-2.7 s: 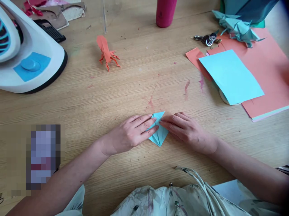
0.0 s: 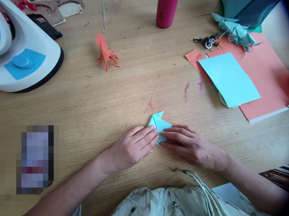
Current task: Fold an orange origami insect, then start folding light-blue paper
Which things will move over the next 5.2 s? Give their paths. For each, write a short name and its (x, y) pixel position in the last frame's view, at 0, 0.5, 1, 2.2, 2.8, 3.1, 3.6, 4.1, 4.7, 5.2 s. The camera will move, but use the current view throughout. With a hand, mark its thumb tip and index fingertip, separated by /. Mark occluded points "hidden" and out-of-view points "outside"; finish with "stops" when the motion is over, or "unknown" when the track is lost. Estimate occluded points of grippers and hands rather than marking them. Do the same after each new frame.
left hand: (153, 149)/(159, 139) (152, 149)/(159, 136) (152, 146)/(153, 126) (151, 146)/(154, 125) (159, 153)/(157, 125) (163, 154)/(158, 125) (162, 156)/(158, 125) (156, 151)/(155, 125) (158, 158)/(160, 131) (159, 157)/(162, 132)

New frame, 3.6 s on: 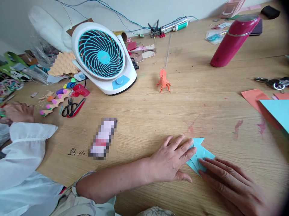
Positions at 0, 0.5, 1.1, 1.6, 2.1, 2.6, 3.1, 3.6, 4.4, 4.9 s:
left hand: (196, 185)/(196, 150) (189, 176)/(193, 149) (189, 185)/(198, 157) (191, 185)/(199, 159) (190, 185)/(197, 156) (190, 184)/(198, 153) (189, 183)/(193, 150) (182, 176)/(191, 152) (181, 176)/(186, 159) (181, 175)/(186, 159)
right hand: (218, 194)/(201, 174) (216, 187)/(199, 172) (216, 188)/(200, 172) (219, 185)/(203, 172) (215, 187)/(199, 171) stops

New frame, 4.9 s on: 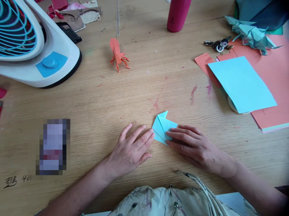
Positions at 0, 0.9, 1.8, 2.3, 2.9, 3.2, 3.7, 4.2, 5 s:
left hand: (152, 152)/(155, 137) (151, 148)/(153, 134) (157, 156)/(160, 129) (157, 161)/(164, 134) (157, 159)/(165, 134) (158, 160)/(165, 134) (157, 159)/(165, 134) (158, 159)/(162, 129) (161, 154)/(164, 126)
right hand: (178, 150)/(166, 143) (179, 152)/(166, 144) (178, 152)/(165, 143) (181, 152)/(167, 143) (180, 152)/(167, 143) (181, 154)/(167, 142) (182, 156)/(166, 145) (179, 154)/(166, 146) (178, 157)/(164, 147)

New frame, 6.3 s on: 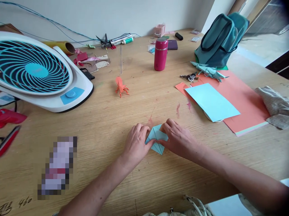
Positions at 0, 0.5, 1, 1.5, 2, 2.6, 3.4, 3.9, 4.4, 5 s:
light-blue folded origami paper: (157, 139) (156, 135) (158, 138) (158, 143) (155, 133) (153, 131) (152, 134) (153, 131) stops
left hand: (153, 139)/(150, 134) (151, 132)/(149, 131) (154, 131)/(150, 132) (158, 133)/(153, 133) (156, 132)/(153, 129) (155, 132)/(151, 135) (156, 141)/(154, 137) (157, 143)/(156, 139) (158, 142)/(155, 146) (158, 140)/(158, 143)
right hand: (157, 140)/(163, 133) (160, 133)/(163, 133) (164, 129)/(164, 114) (164, 137)/(160, 128) (165, 131)/(163, 130) (164, 138)/(159, 138) (161, 139)/(160, 140) (161, 134)/(161, 135) (159, 131)/(161, 133) (160, 131)/(165, 126)

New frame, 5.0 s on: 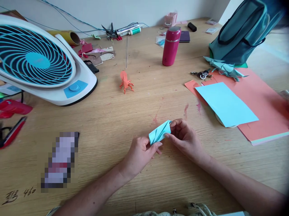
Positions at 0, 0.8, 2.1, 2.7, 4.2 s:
light-blue folded origami paper: (160, 133) (159, 131) (159, 133) (160, 135) (144, 124)
left hand: (162, 143)/(163, 145) (166, 141)/(165, 141) (167, 142)/(165, 146) (169, 143)/(166, 147) (150, 129)/(148, 133)
right hand: (166, 134)/(171, 129) (166, 135)/(169, 139) (165, 133)/(169, 142) (164, 135)/(170, 144) (153, 102)/(155, 107)

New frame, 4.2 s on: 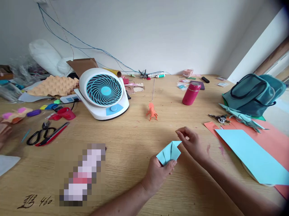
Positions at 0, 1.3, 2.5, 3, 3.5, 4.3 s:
light-blue folded origami paper: (169, 154) (167, 150) (164, 149) (163, 149) (163, 147) (171, 157)
left hand: (177, 160)/(172, 164) (172, 157)/(168, 163) (174, 156)/(169, 162) (173, 157)/(167, 160) (172, 154)/(168, 158) (181, 165)/(179, 168)
right hand: (180, 134)/(180, 139) (151, 114)/(151, 116) unknown

